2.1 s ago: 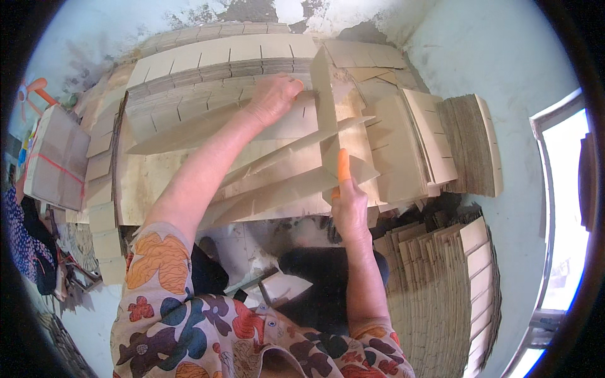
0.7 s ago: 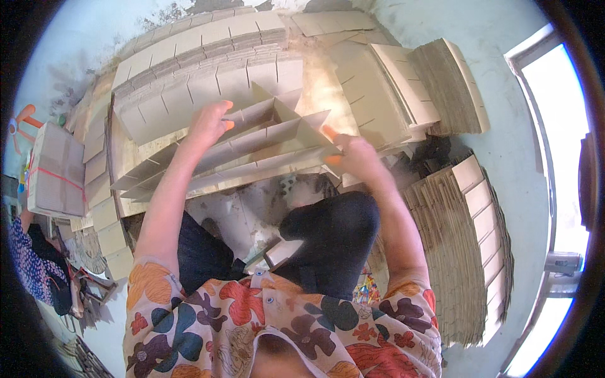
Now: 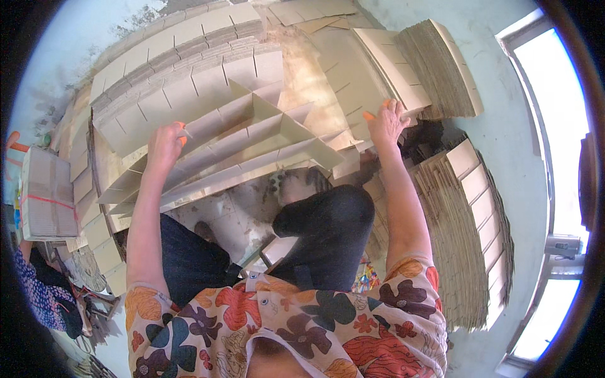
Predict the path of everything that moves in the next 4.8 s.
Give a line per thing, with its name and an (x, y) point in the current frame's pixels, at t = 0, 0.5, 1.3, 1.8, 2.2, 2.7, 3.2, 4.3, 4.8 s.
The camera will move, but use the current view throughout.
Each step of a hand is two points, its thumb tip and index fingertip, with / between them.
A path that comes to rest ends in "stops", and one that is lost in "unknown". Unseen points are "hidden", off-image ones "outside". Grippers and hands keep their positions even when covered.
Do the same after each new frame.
cardboard divider grid: (232, 149) (228, 151) (198, 159) (190, 165) (190, 165) (189, 163) (200, 164) (201, 156) (193, 156)
long slotted cardboard strip: (194, 132) (190, 137) (170, 149) (165, 153) (165, 153) (163, 152) (156, 159) (154, 146) (162, 143)
short slotted cardboard sheet: hidden hidden (314, 95) (314, 77) (263, 107) (262, 109) (262, 109) (249, 125) (250, 123)
left hand: (181, 139)/(183, 128) (178, 138)/(174, 124) (228, 184)/(220, 164) (237, 177)/(231, 162) (247, 171)/(245, 161) (245, 167)/(244, 160) (211, 125)/(204, 118) (211, 119)/(200, 111) (246, 162)/(246, 158)
right hand: (368, 115)/(386, 104) (367, 108)/(378, 99) (361, 114)/(359, 107) (370, 109)/(370, 95) (310, 132)/(310, 103) (309, 142)/(307, 110) (311, 144)/(307, 115) (290, 143)/(276, 122) (296, 150)/(278, 123)

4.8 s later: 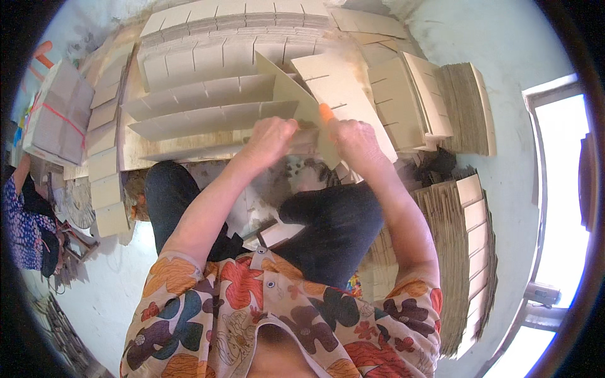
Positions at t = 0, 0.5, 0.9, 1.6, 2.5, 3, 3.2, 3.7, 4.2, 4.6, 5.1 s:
cardboard divider grid: (236, 115) (234, 119) (234, 117) (229, 118) (233, 122) (228, 119) (228, 116) (227, 116) (239, 115) (238, 121) (208, 126)
short slotted cardboard sheet: (301, 102) (298, 116) (298, 116) (298, 116) hidden hidden hidden hidden hidden hidden hidden
short slotted cardboard sheet: (345, 99) (345, 99) (343, 115) (347, 87) (300, 93) (270, 100) (270, 99) (261, 110) (262, 109) (266, 119) (266, 119)
short slotted cardboard sheet: hidden hidden hidden hidden (173, 133) (168, 139) (168, 139) (168, 139) (168, 139) (168, 135) (237, 95)
left hand: (286, 136)/(287, 133) (287, 141)/(286, 130) (276, 145)/(272, 132) (271, 142)/(263, 124) (139, 134)/(133, 127) (246, 147)/(253, 135) (249, 146)/(254, 141) (251, 146)/(256, 143) (251, 144)/(254, 141) (172, 123)/(163, 112) (195, 145)/(188, 128)
right hand: (337, 138)/(328, 109) (362, 115)/(374, 113) (367, 120)/(373, 122) (388, 90)/(389, 96) (333, 101)/(344, 76) (296, 105)/(300, 80) (295, 102)/(297, 80) (278, 116)/(278, 99) (278, 131)/(279, 125) (205, 175)/(230, 126) (266, 149)/(276, 105)

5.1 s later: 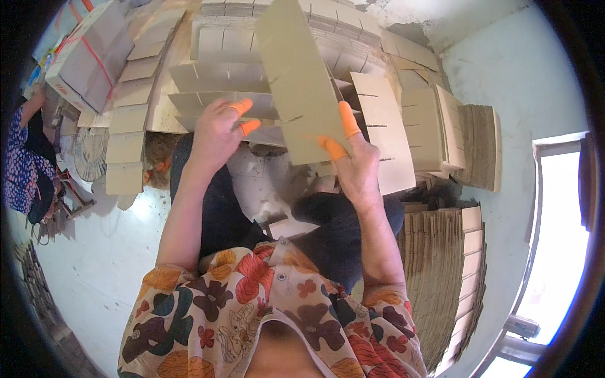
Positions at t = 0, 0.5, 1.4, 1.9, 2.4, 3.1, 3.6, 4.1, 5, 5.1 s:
cardboard divider grid: (265, 106) (264, 104) (276, 107) (285, 110) stops
short slotted cardboard sheet: (301, 85) (296, 90) (279, 104) (280, 113) (280, 113) hidden hidden hidden hidden hidden
short slotted cardboard sheet: (386, 130) (386, 130) (386, 130) (386, 130) (400, 131) (284, 90) (238, 85) (228, 88) hidden hidden
short slotted cardboard sheet: hidden hidden hidden hidden (368, 114) (244, 100) (186, 106) (188, 106) (193, 107) (194, 106)
left hand: (249, 121)/(247, 102) (257, 131)/(262, 124) (261, 130)/(266, 123) (263, 129)/(265, 116) (261, 128)/(263, 117) (245, 110)/(245, 99) (167, 129)/(171, 117) unknown
right hand: (324, 140)/(342, 103) (327, 143)/(334, 108) (300, 150)/(300, 127) (390, 127)/(410, 117) (409, 137)/(410, 141) (337, 89)/(334, 90) (277, 81)/(289, 49) (259, 83)/(264, 57) (229, 132)/(230, 98) (227, 142)/(225, 105)

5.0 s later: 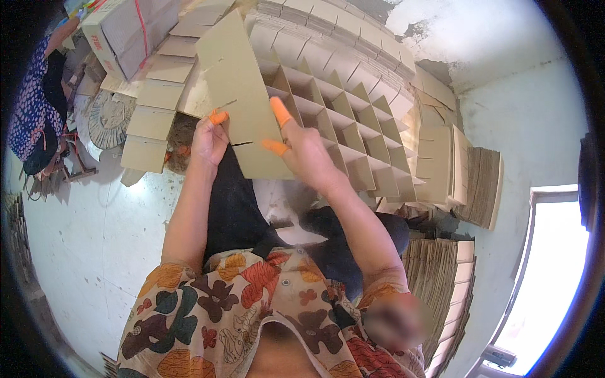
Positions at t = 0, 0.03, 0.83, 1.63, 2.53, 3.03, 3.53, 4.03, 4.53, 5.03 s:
cardboard divider grid: (336, 128) (336, 128) (347, 128) (323, 122) (334, 125) (323, 117) (191, 31) (179, 53) (186, 51) (181, 54)
short slotted cardboard sheet: (242, 99) (243, 99) (273, 83) (257, 97) (269, 118) hidden hidden hidden hidden hidden
left hand: (218, 113)/(224, 106) (218, 113)/(225, 106) (237, 116)/(235, 107) (240, 115)/(238, 105) (263, 126)/(287, 84) (285, 100)/(300, 89) (180, 68)/(184, 48) (177, 78)/(163, 80) (236, 84)/(230, 73) (300, 100)/(298, 87)
right hand: (278, 134)/(286, 102) (274, 142)/(280, 106) (290, 100)/(299, 68) (262, 120)/(266, 114) (360, 110)/(380, 113) (343, 134)/(346, 131) (436, 178)/(444, 169) (446, 212)/(452, 206) (431, 191)/(444, 191) (444, 186)/(449, 192)

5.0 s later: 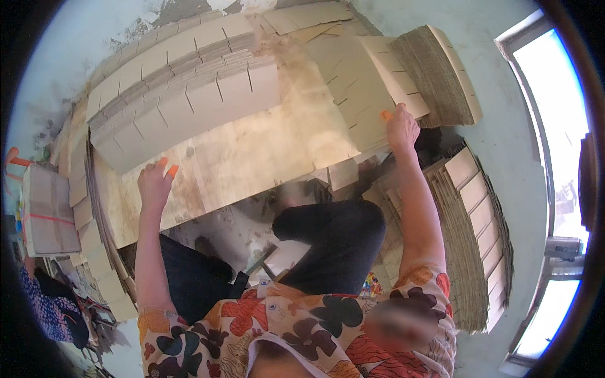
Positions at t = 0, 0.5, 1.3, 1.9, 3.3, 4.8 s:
short slotted cardboard sheet: (395, 77) (400, 48) (288, 58) (281, 65) (277, 69) (271, 74)
long slotted cardboard strip: (184, 112) (184, 112) (177, 120) (181, 136) (237, 146) (235, 153)
long slotted cardboard strip: hidden hidden hidden (170, 117) (171, 119) (185, 126)
left hand: (173, 169)/(163, 160) (214, 114)/(202, 101) (226, 88)/(226, 84) (236, 101)/(241, 95) (232, 84)/(226, 69) (238, 89)/(241, 85)
right hand: (386, 114)/(398, 114) (419, 96)/(417, 99) (302, 107)/(319, 75) (299, 111)/(312, 77) (294, 127)/(303, 85) (296, 131)/(291, 88)

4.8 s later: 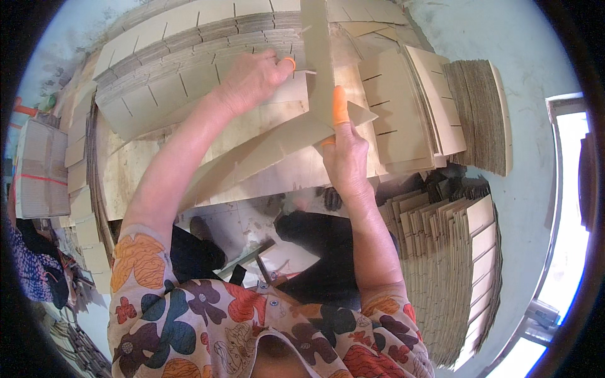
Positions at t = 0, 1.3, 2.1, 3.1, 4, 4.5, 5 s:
short slotted cardboard sheet: (320, 66) (313, 71) (312, 68) (318, 109) (322, 131) (333, 150) (327, 149)
long slotted cardboard strip: (260, 154) (262, 161) (259, 165) (257, 193) stops
long slotted cardboard strip: (203, 104) (256, 112) (253, 119) (257, 146) (261, 160) (248, 157) (241, 158)
long slotted cardboard strip: (184, 87) (189, 89) (188, 91) (190, 115) (240, 131) (214, 135) (206, 139)
left hand: (275, 73)/(280, 69) (262, 67)/(260, 44) (258, 49)/(262, 44) (262, 72)/(265, 65) (239, 154)/(237, 125) (227, 206)/(219, 177) (231, 207)/(224, 179)
right hand: (331, 138)/(341, 90) (327, 150)/(334, 113) (331, 150)/(335, 115) (341, 175)/(344, 127) (361, 174)/(352, 141) (402, 137)/(427, 129) (397, 136)/(411, 126)

